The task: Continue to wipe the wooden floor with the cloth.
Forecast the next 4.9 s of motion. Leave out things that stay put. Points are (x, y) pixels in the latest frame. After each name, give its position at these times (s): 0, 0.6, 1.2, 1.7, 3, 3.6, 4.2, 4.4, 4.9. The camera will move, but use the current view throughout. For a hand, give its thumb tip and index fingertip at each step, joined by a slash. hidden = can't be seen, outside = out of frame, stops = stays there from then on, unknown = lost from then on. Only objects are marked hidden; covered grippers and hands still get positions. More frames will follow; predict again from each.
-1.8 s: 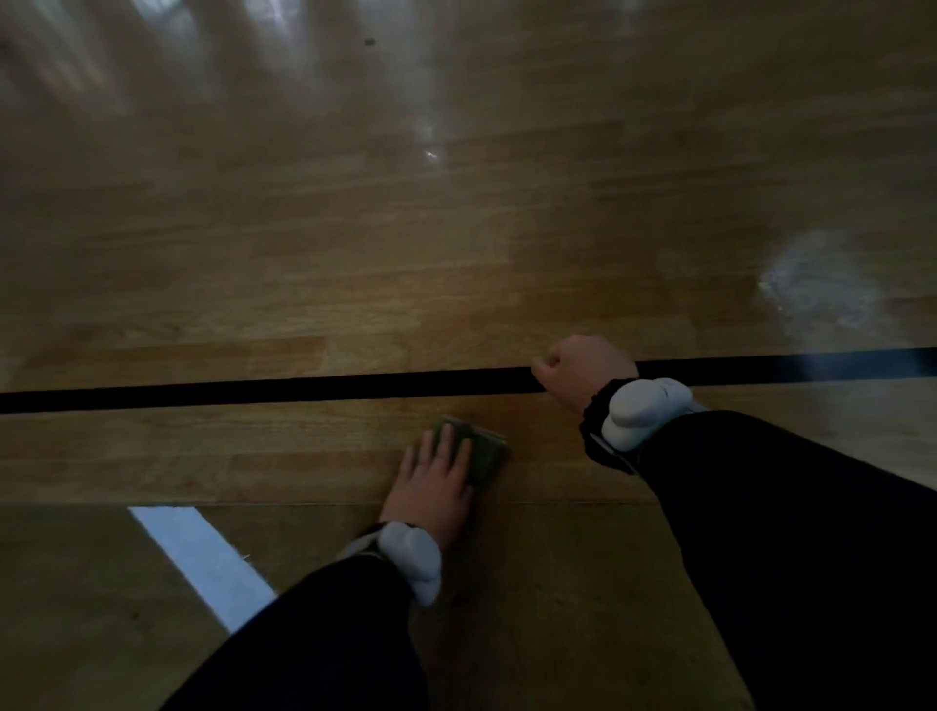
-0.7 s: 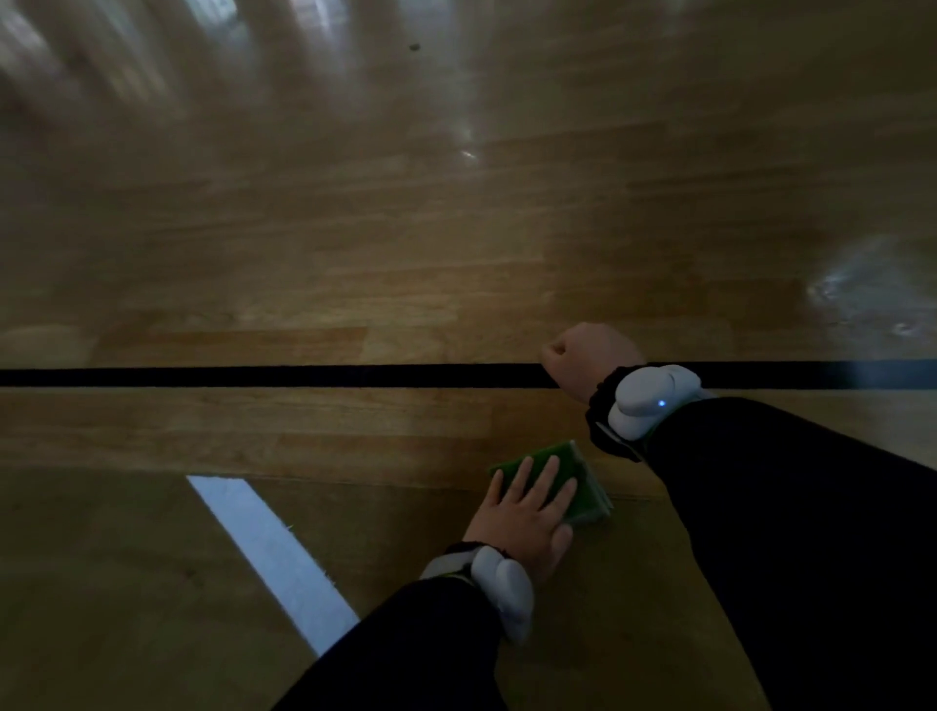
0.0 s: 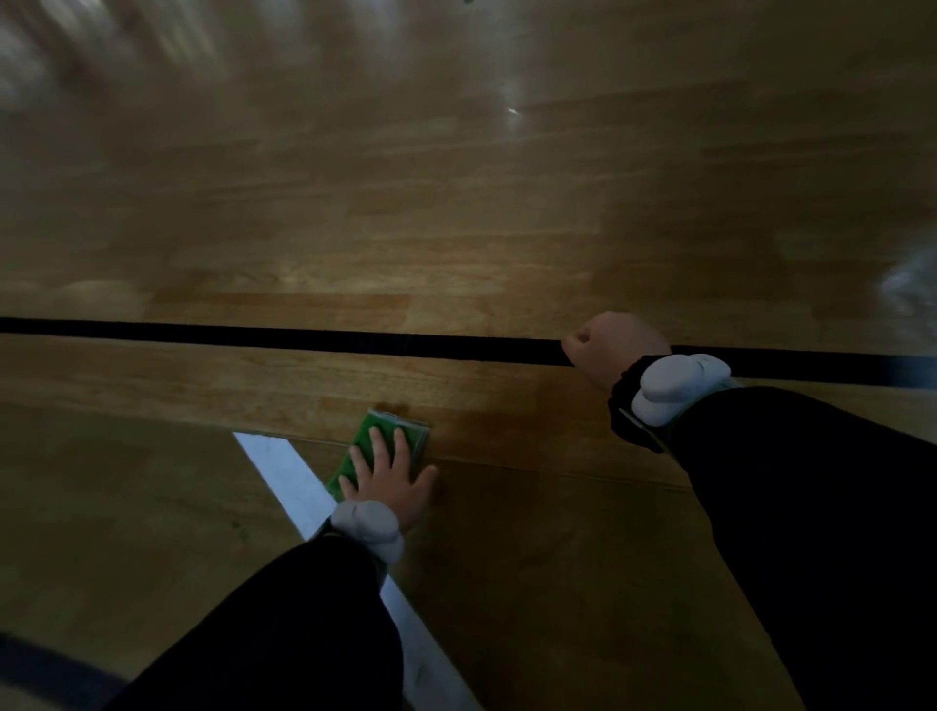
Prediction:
folded green cloth: (379, 457) (490, 483) (430, 477) (378, 471) (451, 489) (600, 691) (673, 568) (725, 709) (512, 469)
left hand: (433, 461)/(399, 424) (542, 544)/(527, 473) (457, 510)/(451, 460) (428, 476)/(400, 437) (465, 536)/(479, 478) outside/(608, 710) (669, 624)/(713, 589) outside (487, 499)/(539, 460)
right hand: (572, 330)/(598, 357) (534, 340)/(554, 362) (515, 347)/(539, 372) (529, 345)/(553, 371) (591, 337)/(622, 361) (653, 334)/(686, 362) (755, 330)/(800, 367) (756, 326)/(803, 363) (647, 277)/(689, 317)

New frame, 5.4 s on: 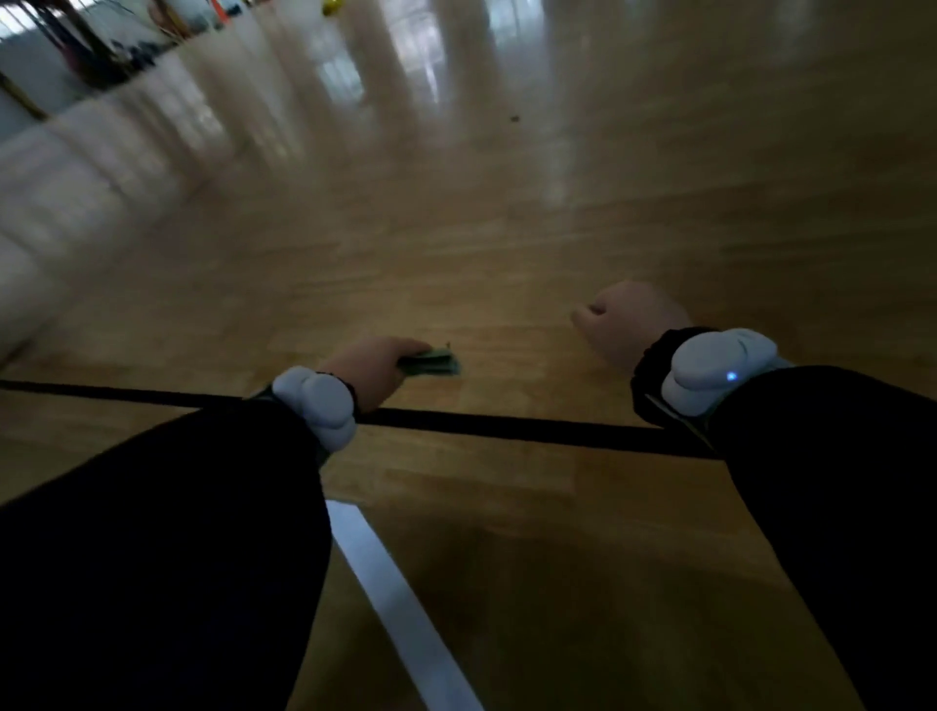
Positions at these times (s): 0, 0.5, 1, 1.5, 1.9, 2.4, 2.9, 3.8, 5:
folded green cloth: (425, 361) (320, 336) (335, 341) (385, 356) (382, 372) (405, 368) (460, 358) (352, 381) (367, 354)
left hand: (405, 358)/(433, 338) (307, 332)/(330, 320) (320, 336)/(342, 327) (371, 364)/(390, 345) (342, 406)/(358, 352) (329, 410)/(348, 360) (328, 411)/(348, 360) (361, 413)/(376, 379) (372, 363)/(386, 351)
right hand: (586, 303)/(616, 315) (439, 291)/(450, 316) (388, 290)/(378, 311) (411, 340)/(409, 355) (390, 384)/(400, 386) (385, 378)/(394, 356) (436, 361)/(456, 341) (392, 416)/(422, 362) (394, 419)/(424, 364)

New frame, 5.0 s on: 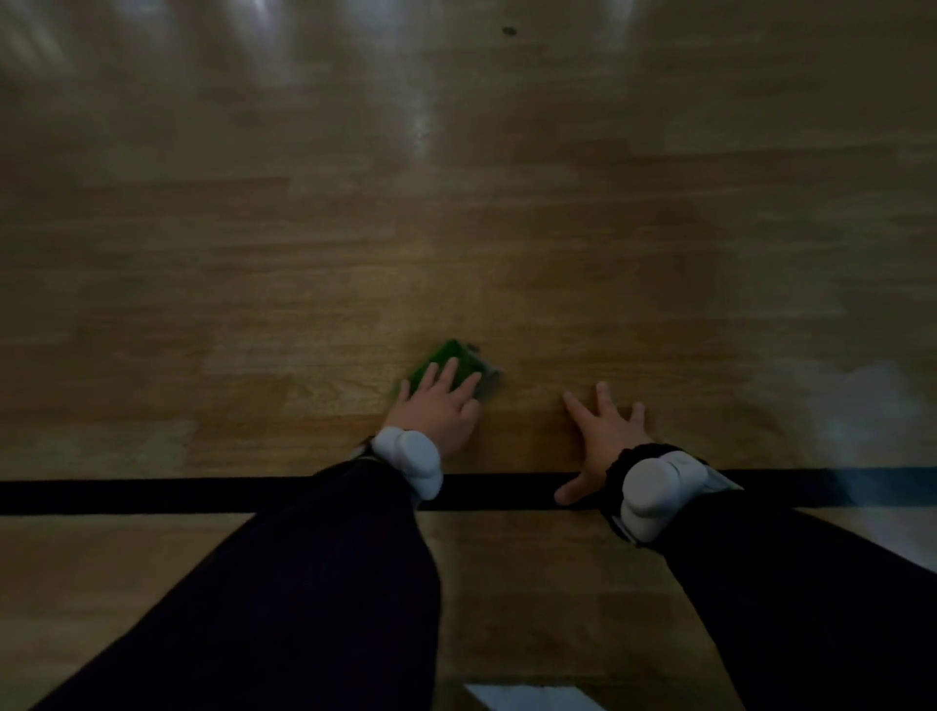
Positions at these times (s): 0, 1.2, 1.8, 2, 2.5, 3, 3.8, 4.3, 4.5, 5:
folded green cloth: (449, 378) (370, 543) (409, 604) (448, 640) outside outside outside outside outside outside
left hand: (473, 397)/(477, 370) (399, 588)/(411, 530) (457, 674)/(461, 590) outside/(494, 628) outside/(217, 657) outside outside outside/(227, 705) outside/(223, 675) outside
right hand: (560, 498)/(563, 390) (496, 507)/(470, 438) (469, 510)/(474, 540) (440, 518)/(444, 546) (364, 540)/(376, 583) (298, 581)/(304, 630) (254, 607)/(271, 650) (297, 592)/(309, 636) (347, 567)/(357, 615) (316, 687)/(324, 696)

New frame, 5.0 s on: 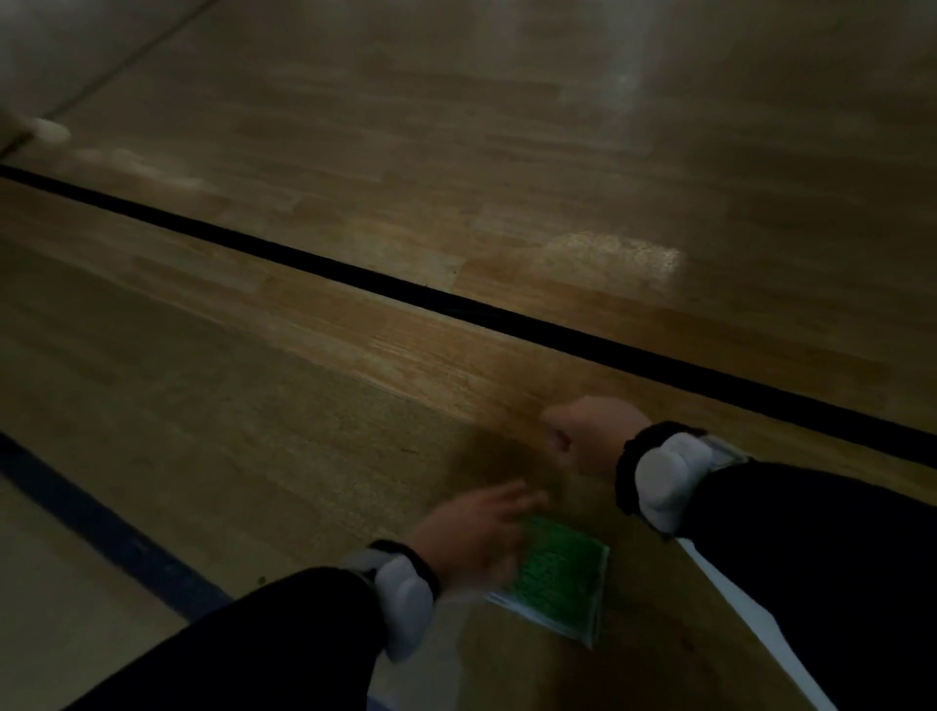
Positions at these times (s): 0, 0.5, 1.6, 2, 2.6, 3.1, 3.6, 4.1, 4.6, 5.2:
folded green cloth: (550, 575) (542, 514) (469, 530) (475, 483) (349, 589) (435, 456) (358, 580) (593, 205) outside outside
left hand: (522, 544)/(545, 525) (411, 461)/(413, 436) (385, 476)/(388, 449) (368, 472)/(370, 446) (331, 484)/(336, 460) (349, 479)/(355, 452) (367, 448)/(373, 428) (565, 228)/(593, 152) outside outside
right hand: (554, 432)/(558, 440) (524, 487)/(501, 446) (459, 527)/(439, 504) (458, 520)/(447, 469) (347, 609)/(325, 582) (418, 491)/(417, 442) (367, 583)/(343, 565) (586, 201)/(563, 192) outside outside

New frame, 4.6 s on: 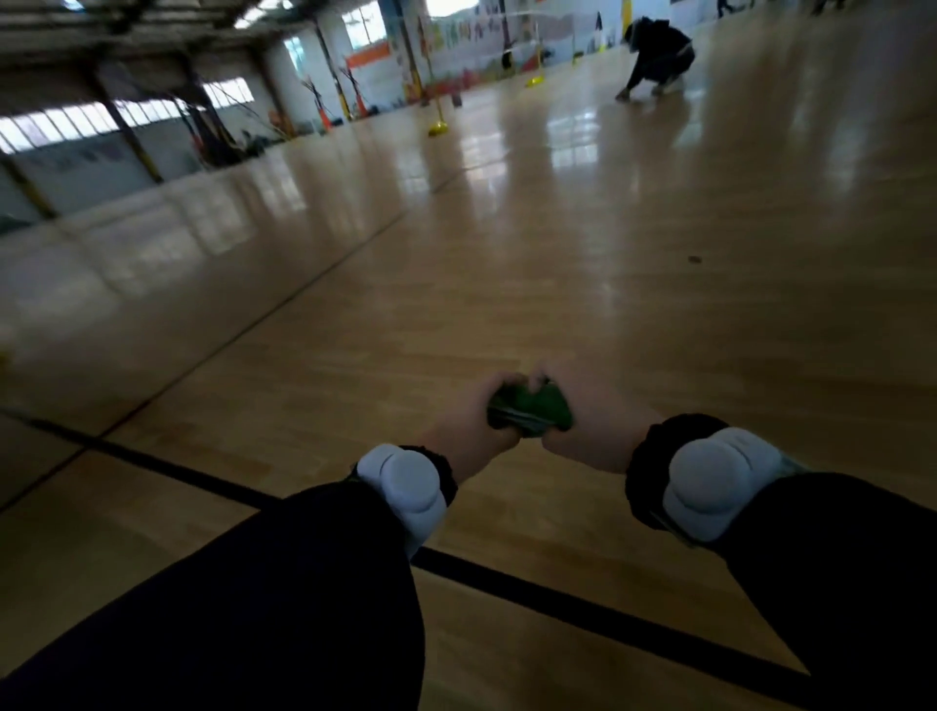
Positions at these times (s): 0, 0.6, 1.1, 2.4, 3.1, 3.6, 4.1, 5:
folded green cloth: (529, 406) (343, 414) (213, 399) (184, 375) (230, 406) (214, 430) (262, 509) (304, 563)
left hand: (520, 425)/(523, 380) (336, 414)/(351, 398) (194, 399)/(214, 375) (160, 372)/(171, 361) (206, 401)/(217, 392) (193, 431)/(203, 419) (247, 508)/(267, 490) (298, 588)/(325, 561)
right hand: (538, 425)/(529, 396) (372, 433)/(351, 410) (233, 406)/(233, 383) (203, 374)/(202, 367) (244, 404)/(257, 398) (226, 423)/(241, 417) (269, 495)/(286, 488) (292, 503)/(309, 501)

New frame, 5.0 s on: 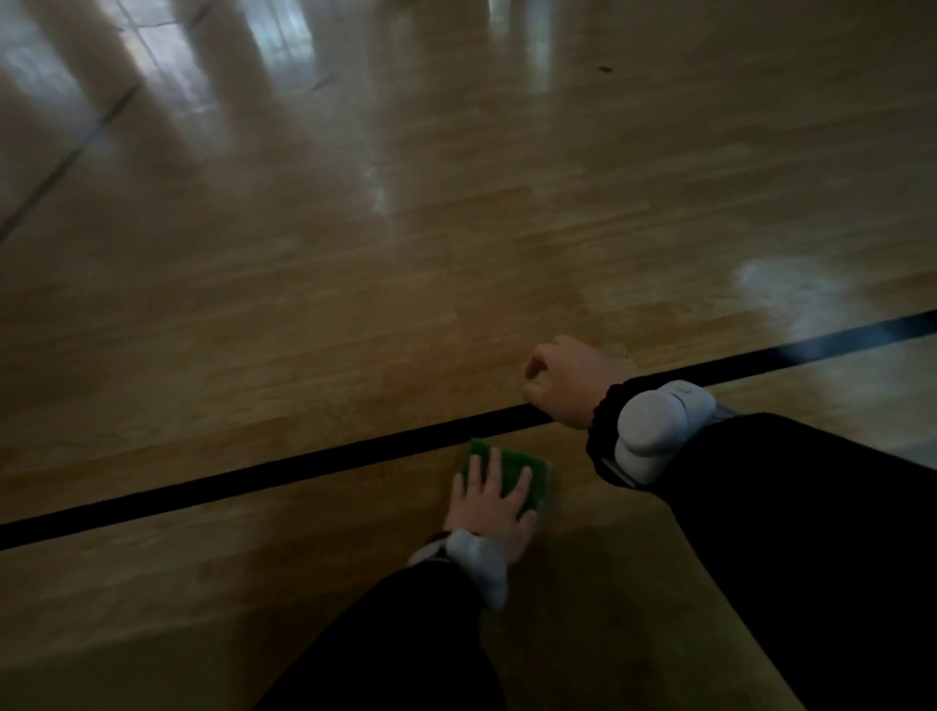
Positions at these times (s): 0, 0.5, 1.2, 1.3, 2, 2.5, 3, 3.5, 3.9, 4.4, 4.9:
folded green cloth: (504, 478) (510, 517) (402, 539) (437, 561) (175, 651) (186, 621) (404, 555) (417, 581) (234, 607) (241, 549) (246, 480)
left hand: (535, 504)/(527, 461) (520, 536)/(521, 491) (418, 564)/(422, 513) (451, 588)/(462, 534) (199, 664)/(182, 617) (218, 619)/(199, 581) (423, 575)/(426, 522) (426, 605)/(434, 549) (260, 616)/(243, 571) (269, 547)/(257, 511) (271, 478)/(262, 452)
right hand: (519, 380)/(525, 372) (486, 398)/(491, 392) (449, 412)/(459, 407) (435, 417)/(444, 413) (366, 457)/(379, 449) (414, 436)/(424, 428) (425, 439)/(434, 432) (416, 447)/(426, 440) (412, 451)/(433, 461) (442, 464)/(455, 457) (474, 472)/(466, 382)

